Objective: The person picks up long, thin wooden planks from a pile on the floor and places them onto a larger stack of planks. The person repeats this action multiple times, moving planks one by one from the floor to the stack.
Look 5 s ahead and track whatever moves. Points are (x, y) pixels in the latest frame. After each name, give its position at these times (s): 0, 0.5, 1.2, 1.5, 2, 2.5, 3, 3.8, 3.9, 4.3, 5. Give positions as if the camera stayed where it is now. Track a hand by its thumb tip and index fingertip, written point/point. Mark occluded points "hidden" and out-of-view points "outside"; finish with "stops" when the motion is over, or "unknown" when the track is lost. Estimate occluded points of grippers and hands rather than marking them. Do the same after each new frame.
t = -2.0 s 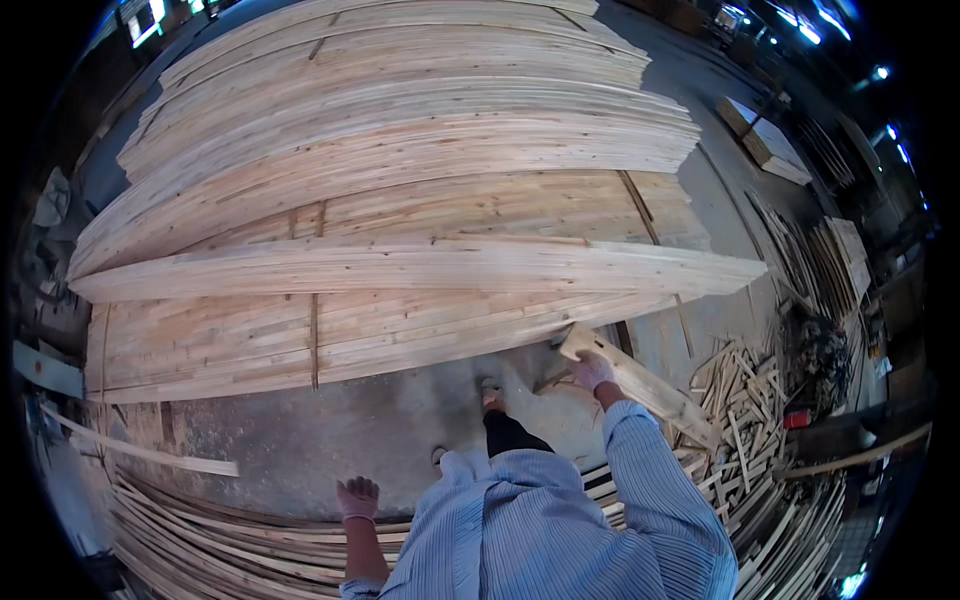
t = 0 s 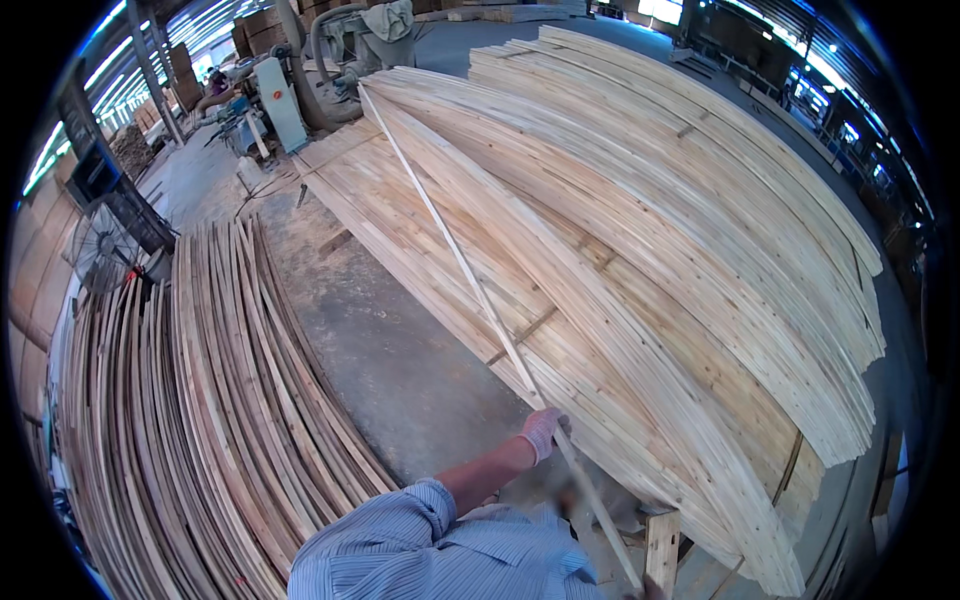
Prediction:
long thin wooden plank: (498, 327) (430, 341) (364, 401) (386, 415) (365, 440) (379, 456) (544, 569) (456, 473) (426, 419) (376, 321) (429, 204)
left hand: (556, 408)/(560, 412) (538, 444)/(540, 453) (505, 464)/(509, 468) (492, 442)/(495, 449) (507, 485)/(512, 488) (431, 403)/(442, 408) (527, 520)/(540, 528) (472, 464)/(483, 473) (467, 455)/(477, 466) (411, 416)/(432, 429) (458, 496)/(471, 503)
right hand: (621, 593)/(639, 573) (608, 598)/(624, 583) (628, 596)/(637, 582) (616, 587)/(625, 573) (597, 571)/(600, 562) outside (576, 555)/(579, 556) (522, 527)/(521, 516) (530, 527)/(529, 517) (613, 535)/(610, 537) (721, 450)/(736, 436)

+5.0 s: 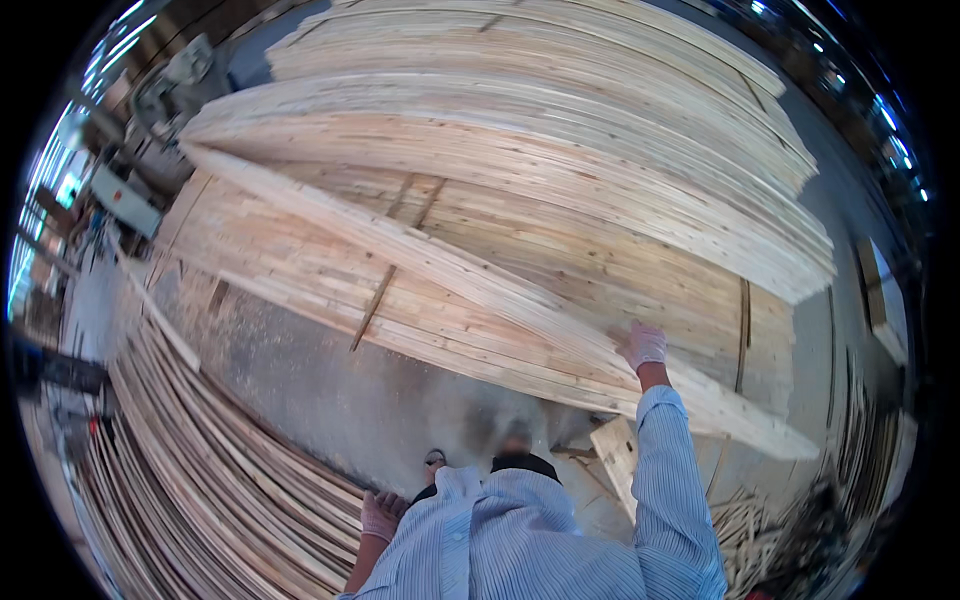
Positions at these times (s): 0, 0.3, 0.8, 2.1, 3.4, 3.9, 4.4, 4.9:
long thin wooden plank: (487, 288) (463, 276) (431, 299) (334, 381) (252, 415) (254, 426) (241, 440) (329, 474)
left hand: (365, 491)/(386, 490) (380, 494)/(397, 499) (388, 410)/(395, 414) (364, 408)/(369, 408) (362, 457)/(369, 459) (351, 459)/(365, 460) (268, 428)/(283, 428) (411, 512)/(433, 518)
right hand: (620, 349)/(636, 326) (624, 353)/(632, 339) (616, 420)/(618, 416) (572, 562)/(588, 553) (523, 532)/(534, 520) (561, 553)/(564, 543) (588, 580)/(598, 571) (443, 532)/(467, 527)

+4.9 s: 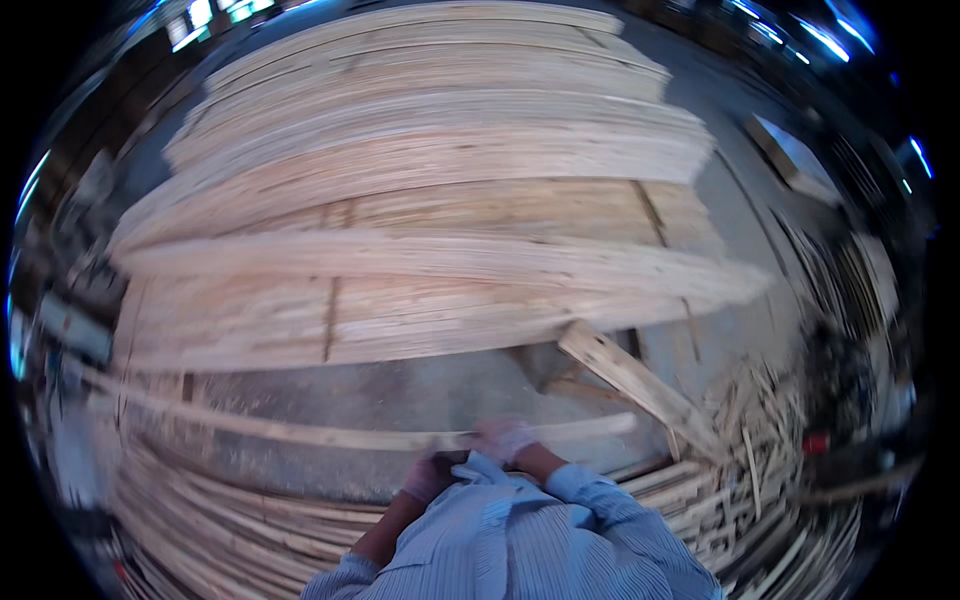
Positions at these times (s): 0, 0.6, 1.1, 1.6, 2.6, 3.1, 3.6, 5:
long thin wooden plank: (338, 436) (264, 436) (189, 414) (78, 371) (78, 371) (78, 371) (78, 371) hidden
long thin wooden plank: hidden hidden hidden (462, 259) (350, 282) (267, 328) (235, 376) (316, 443)
left hand: (427, 445)/(450, 445) (340, 443)/(358, 443) (293, 438)/(310, 434) (342, 460)/(364, 457) (367, 365)/(381, 364) (359, 354)/(383, 349) (370, 394)/(389, 393) (398, 445)/(415, 430)
right hand: (463, 444)/(484, 437) (443, 457)/(452, 453) (493, 412)/(497, 412) (562, 290)/(571, 277) (575, 310)/(581, 309) (601, 421)/(606, 416) (453, 428)/(457, 426) (480, 448)/(484, 428)

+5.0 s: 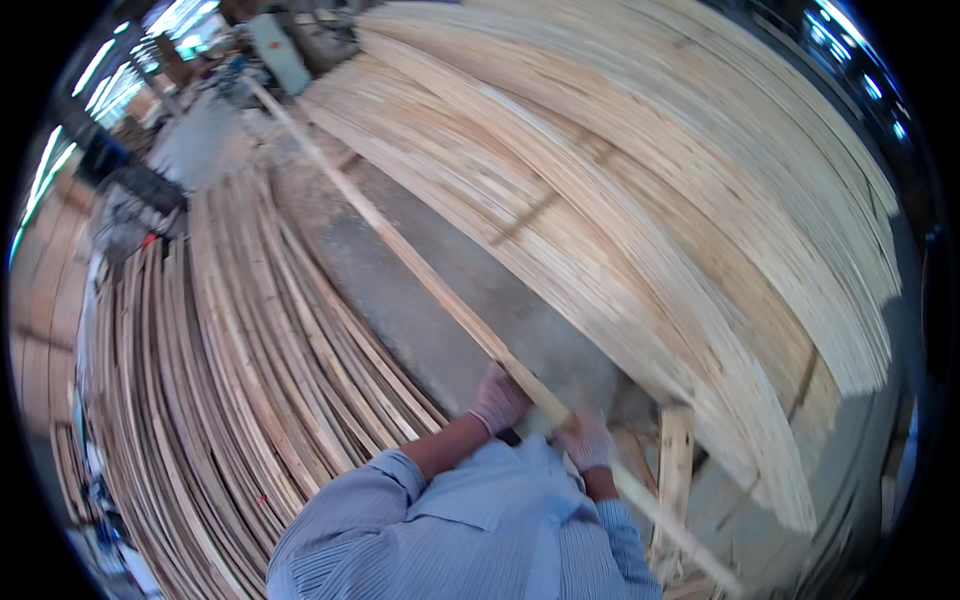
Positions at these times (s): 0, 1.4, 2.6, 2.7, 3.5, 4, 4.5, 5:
long thin wooden plank: (450, 303) (441, 312) (356, 208) (351, 184) (259, 81) stops
long thin wooden plank: hidden hidden hidden hidden (661, 257) (615, 204) (552, 198) (487, 195)
left hand: (500, 364)/(524, 366) (526, 394)/(540, 401) (433, 293)/(443, 295) (424, 281)/(433, 283) (484, 345)/(486, 359) (525, 330)/(529, 339) (557, 240)/(567, 247) (539, 262)/(543, 270)
right hand: (557, 430)/(574, 418) (586, 446)/(594, 452) (582, 432)/(582, 441) (593, 463)/(593, 472) (722, 352)/(739, 338) (731, 335)/(734, 332) (691, 410)/(693, 397) (653, 461)/(652, 453)

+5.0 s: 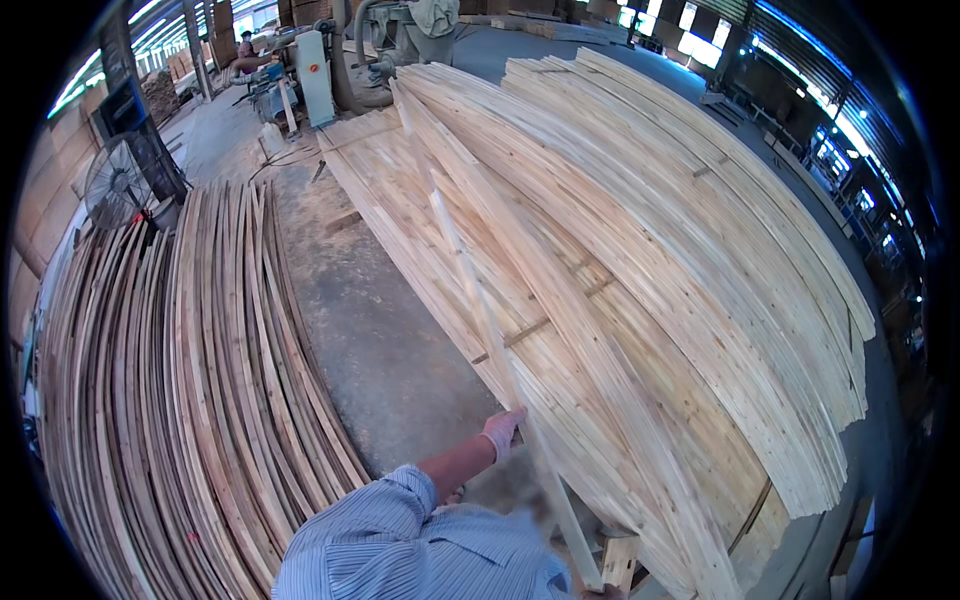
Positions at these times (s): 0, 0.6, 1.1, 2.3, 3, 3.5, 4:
long thin wooden plank: (487, 322) (406, 340) (385, 376) (536, 546) (540, 581) (508, 557) (404, 465)
left hand: (525, 407)/(527, 414) (485, 445)/(488, 451) (454, 443)/(460, 447) (493, 527)/(493, 527) (473, 486)/(486, 502) (466, 498)/(490, 509) (460, 495)/(490, 511)
right hand: (595, 590)/(595, 582) outside (555, 598)/(565, 587) (562, 566)/(561, 566) outside outside outside

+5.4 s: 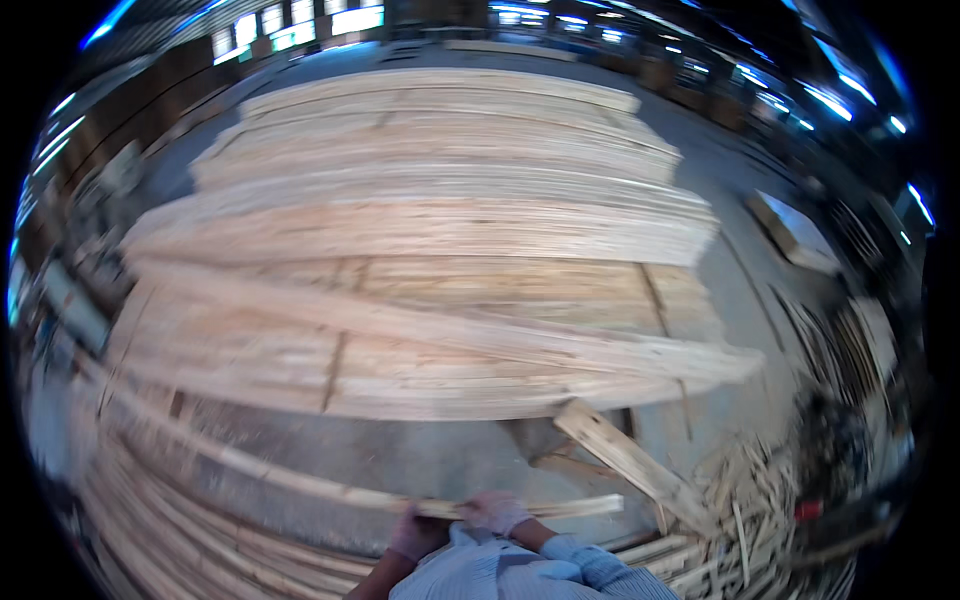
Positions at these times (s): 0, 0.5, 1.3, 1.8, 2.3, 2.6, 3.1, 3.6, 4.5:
long thin wooden plank: (307, 483) (258, 466) (157, 408) (75, 339) (75, 339) (75, 339) (75, 339) (75, 339) hidden
long thin wooden plank: hidden hidden (458, 333) (492, 339) (490, 336) (477, 329) (332, 356) (297, 385) (246, 444)
left hand: (410, 503)/(428, 500) (309, 480)/(326, 480) (258, 472)/(272, 468) (338, 497)/(353, 493) (359, 507)/(372, 502) (368, 502)/(373, 490) (383, 416)/(390, 421) (365, 420)/(383, 418) (380, 485)/(395, 482)
right hand: (464, 511)/(476, 505) (453, 515)/(461, 514) (544, 483)/(554, 488) (553, 351)/(564, 338) (554, 333)/(554, 335) (553, 342)/(554, 341) (555, 430)/(554, 415) (550, 494)/(558, 484) (576, 512)/(575, 504)

